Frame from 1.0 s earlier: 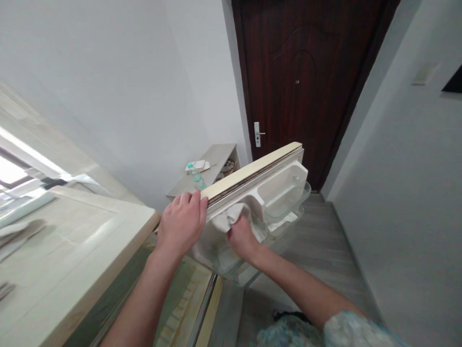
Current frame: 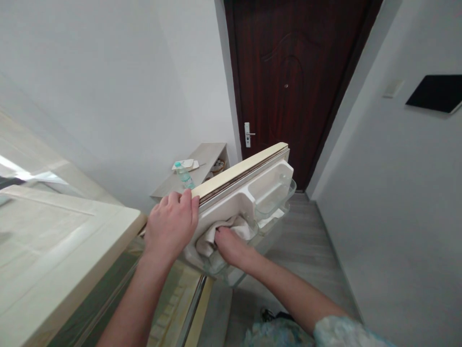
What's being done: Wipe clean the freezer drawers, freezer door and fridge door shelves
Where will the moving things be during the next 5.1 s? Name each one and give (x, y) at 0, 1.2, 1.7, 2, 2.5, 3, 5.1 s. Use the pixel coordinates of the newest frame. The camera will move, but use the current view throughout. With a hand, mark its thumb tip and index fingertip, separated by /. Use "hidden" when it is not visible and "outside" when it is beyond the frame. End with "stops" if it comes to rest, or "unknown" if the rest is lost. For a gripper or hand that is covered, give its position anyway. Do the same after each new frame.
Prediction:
white cleaning cloth: (219, 235) (241, 204) (233, 215) (277, 205) (261, 216) (279, 196) (274, 196)
fridge door with clear shelves: (235, 214) (233, 222) (233, 220) (233, 223) (234, 223) (234, 222) hidden
right hand: (220, 237)/(210, 232) (235, 213)/(228, 204) (244, 222)/(235, 223) (301, 191)/(298, 188) (260, 199)/(252, 194) (286, 180)/(282, 178) (276, 178)/(268, 177)

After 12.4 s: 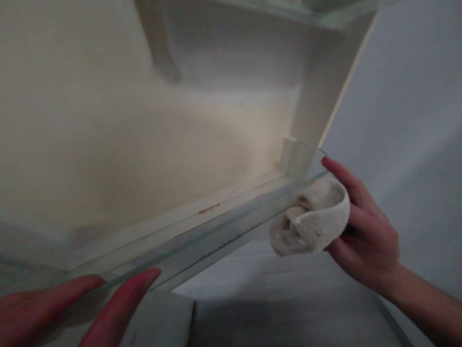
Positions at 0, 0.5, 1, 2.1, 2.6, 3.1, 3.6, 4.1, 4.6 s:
white cleaning cloth: (312, 220) (305, 232) (371, 321) (290, 153) (294, 174) (295, 203) (303, 180) (287, 201) hidden
fridge door with clear shelves: hidden hidden (130, 14) (118, 10) (146, 18) (123, 15) (126, 21) (152, 17) (171, 13)
right hand: (308, 219)/(309, 219) (292, 226)/(296, 217) (405, 258)/(363, 227) (199, 171)/(190, 172) (237, 174)/(231, 174) (274, 166)/(268, 169) (322, 172)/(316, 172) (266, 199)/(265, 199) unknown

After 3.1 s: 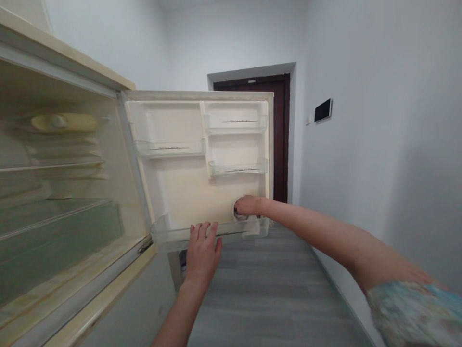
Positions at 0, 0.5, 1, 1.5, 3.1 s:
white cleaning cloth: (248, 221) (250, 212) (249, 223) hidden (223, 225)
fridge door with clear shelves: (204, 166) (204, 167) (209, 164) (213, 164) (219, 167)
right hand: (239, 205)/(239, 207) (257, 209)/(256, 209) (239, 220)/(240, 222) unknown

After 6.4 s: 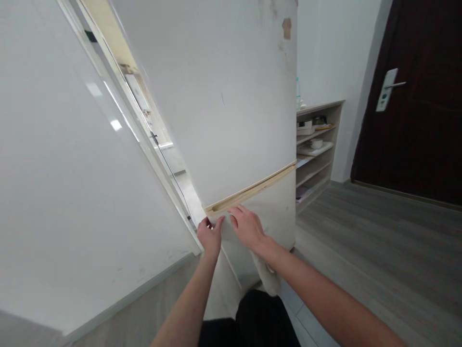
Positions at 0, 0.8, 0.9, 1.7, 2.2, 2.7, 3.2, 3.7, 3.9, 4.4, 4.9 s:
white cleaning cloth: (267, 275) (247, 279) (269, 310) (294, 299) (307, 293) (277, 303) (264, 306) (261, 306) (265, 318) (263, 310) (316, 315)
cream freezer door: (260, 222) (265, 234) (274, 239) (336, 239) (366, 239) stops
left hand: (220, 217)/(213, 222) (238, 249)/(231, 251) (256, 273)/(249, 268) (299, 287)/(295, 284) (300, 288)/(300, 286) (261, 280)/(261, 286) (247, 281)/(253, 277) (244, 286)/(250, 272) (240, 285)/(245, 274) (238, 298)/(220, 276) (293, 345)/(297, 323)
right hand: (232, 215)/(227, 213) (235, 243)/(237, 235) (260, 260)/(260, 247) unknown

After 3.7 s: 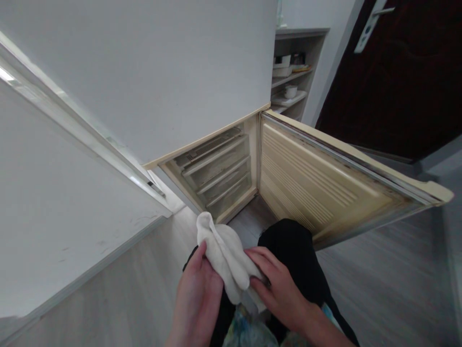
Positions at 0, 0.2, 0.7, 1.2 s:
white cleaning cloth: (228, 257) (233, 265) (230, 259) (280, 250)
left hand: (209, 244)/(217, 229) (205, 244)/(212, 231) (203, 256)/(183, 238) (259, 276)/(262, 258)
right hand: (252, 279)/(241, 254) (258, 256)/(249, 257) (270, 254)/(270, 229) (308, 215)/(304, 206)

